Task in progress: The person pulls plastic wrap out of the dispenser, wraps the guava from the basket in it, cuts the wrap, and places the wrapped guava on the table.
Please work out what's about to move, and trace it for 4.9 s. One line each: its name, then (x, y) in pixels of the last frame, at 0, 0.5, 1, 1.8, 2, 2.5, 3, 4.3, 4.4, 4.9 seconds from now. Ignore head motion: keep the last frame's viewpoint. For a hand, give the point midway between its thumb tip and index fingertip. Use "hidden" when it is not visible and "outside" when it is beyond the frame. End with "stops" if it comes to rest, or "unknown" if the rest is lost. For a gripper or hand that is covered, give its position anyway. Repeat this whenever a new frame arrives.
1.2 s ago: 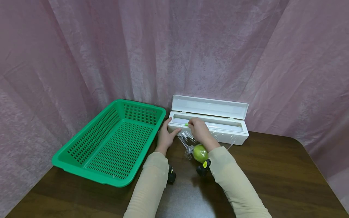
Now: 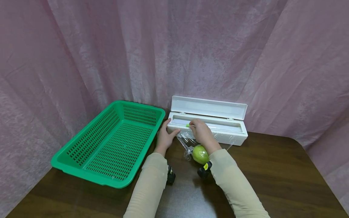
small green slide cutter: (188, 125) (189, 125) (189, 125) (190, 126) (191, 126) (191, 126) (192, 126) (196, 127) stops

